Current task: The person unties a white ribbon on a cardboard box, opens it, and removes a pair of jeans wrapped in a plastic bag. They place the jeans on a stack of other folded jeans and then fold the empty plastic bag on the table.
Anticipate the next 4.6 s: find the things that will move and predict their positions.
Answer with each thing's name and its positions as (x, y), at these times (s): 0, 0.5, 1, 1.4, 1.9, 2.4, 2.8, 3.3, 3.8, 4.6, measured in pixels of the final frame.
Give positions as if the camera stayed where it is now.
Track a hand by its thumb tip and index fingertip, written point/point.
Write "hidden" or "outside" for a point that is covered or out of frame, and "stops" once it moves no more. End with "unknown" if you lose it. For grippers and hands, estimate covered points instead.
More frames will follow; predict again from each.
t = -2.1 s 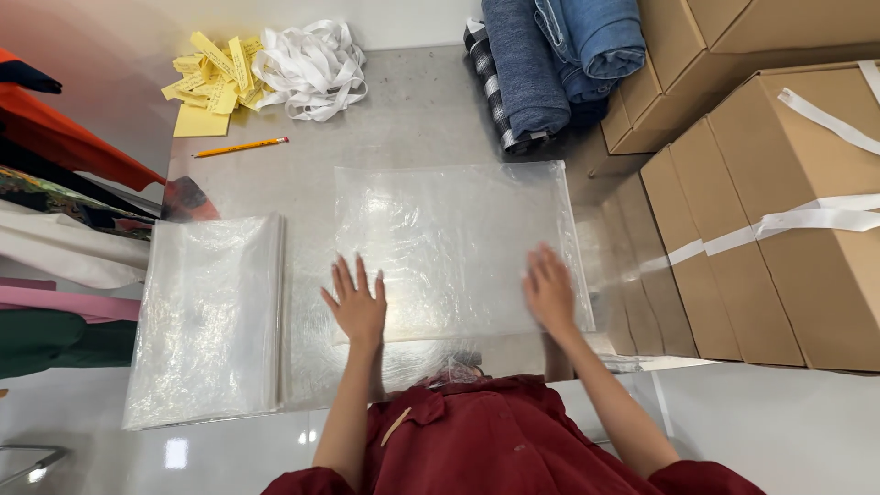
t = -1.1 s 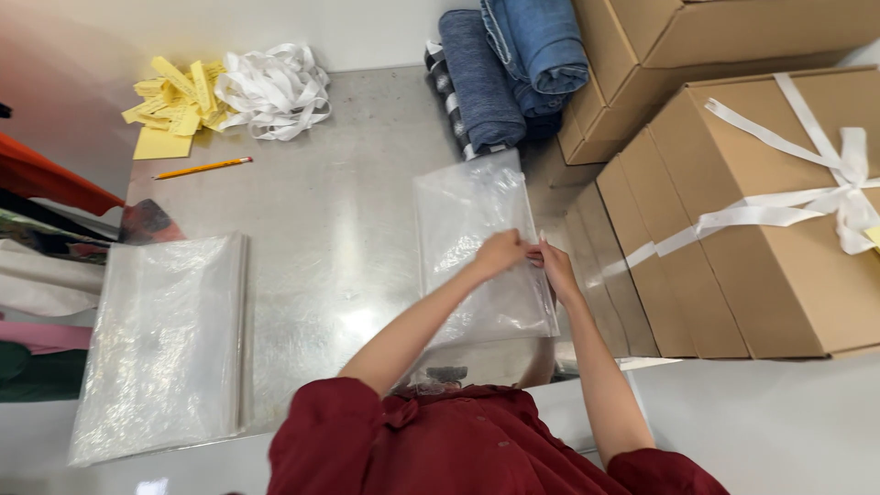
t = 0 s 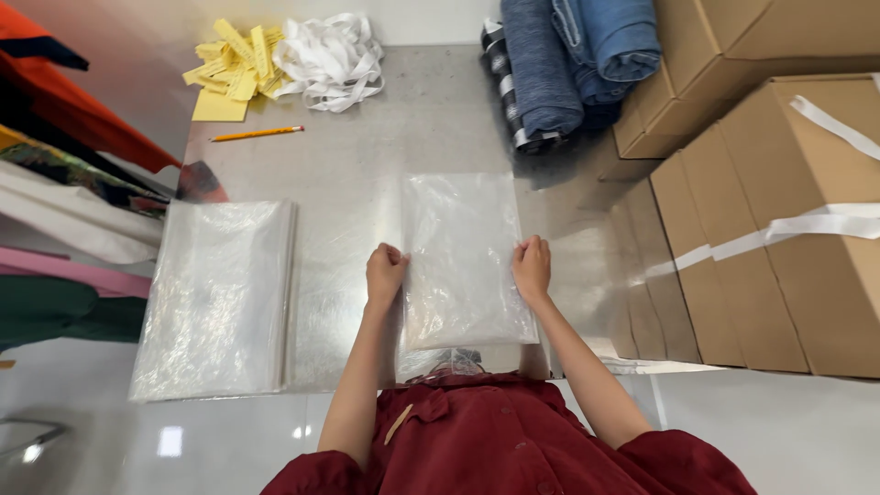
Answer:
left hand: (408, 257)/(398, 257) (460, 204)/(453, 179) (460, 208)/(452, 190) (434, 203)/(428, 187) (445, 240)/(433, 220) (436, 236)/(426, 218) (446, 265)/(436, 241) (431, 283)/(416, 262) (451, 282)/(439, 260) (455, 275)/(440, 255)
right hand: (519, 249)/(524, 249) (467, 207)/(484, 179) (463, 212)/(484, 184) (469, 206)/(483, 183) (453, 245)/(469, 219) (480, 245)/(492, 219) (454, 288)/(445, 256) (500, 282)/(505, 254) (522, 284)/(529, 281) (503, 275)/(511, 255)

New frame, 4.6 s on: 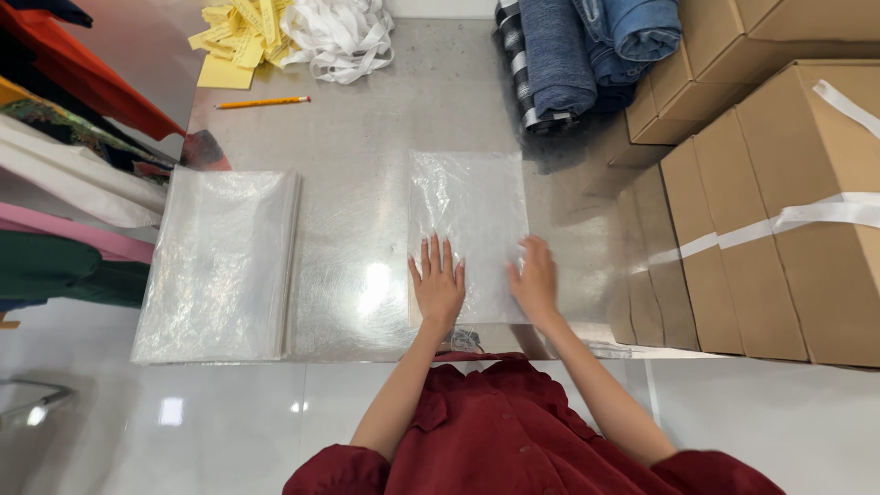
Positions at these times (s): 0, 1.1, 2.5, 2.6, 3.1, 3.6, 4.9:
clear plastic bag: (469, 235) (465, 235) (466, 239) (466, 237) (466, 240) (470, 246) (262, 251)
left hand: (462, 261)/(447, 241) (451, 271)/(440, 251) (446, 267)/(428, 244) (450, 271)/(431, 245) (449, 265)/(429, 246) (442, 265)/(431, 245) (208, 236)/(210, 228)
right hand: (510, 263)/(519, 243) (407, 258)/(392, 246) (432, 213)/(431, 188) (419, 245)/(415, 217) (496, 266)/(499, 239) (526, 286)/(528, 260) (347, 243)/(360, 234)

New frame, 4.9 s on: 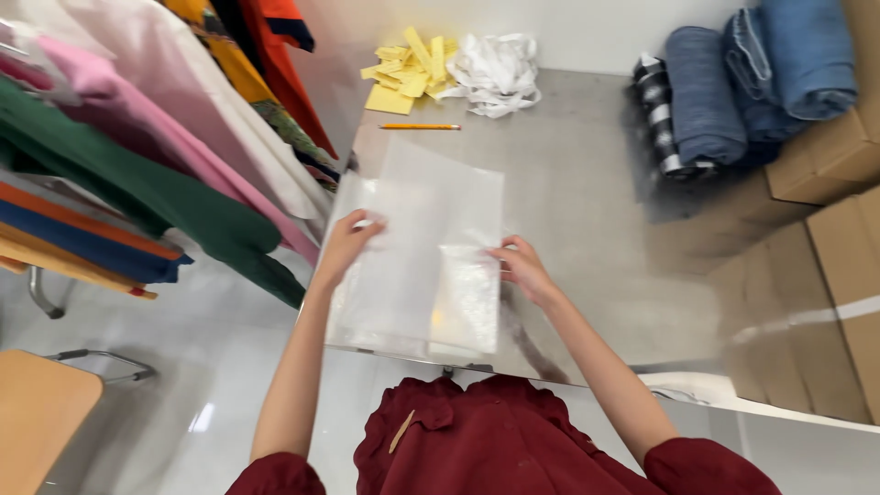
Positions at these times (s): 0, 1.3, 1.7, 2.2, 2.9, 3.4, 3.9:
clear plastic bag: (426, 245) (389, 258) (385, 260) (385, 256) (380, 257) (365, 250) (365, 250)
left hand: (386, 226)/(384, 220) (374, 205)/(374, 187) (371, 205)/(370, 187) (339, 263)/(335, 244) (340, 265)/(335, 246) (423, 205)/(424, 190) (747, 192)/(756, 201)
right hand: (490, 250)/(497, 245) (406, 222)/(421, 196) (406, 226)/(423, 201) (410, 226)/(426, 199) (401, 295)/(415, 268) (624, 217)/(622, 205) outside

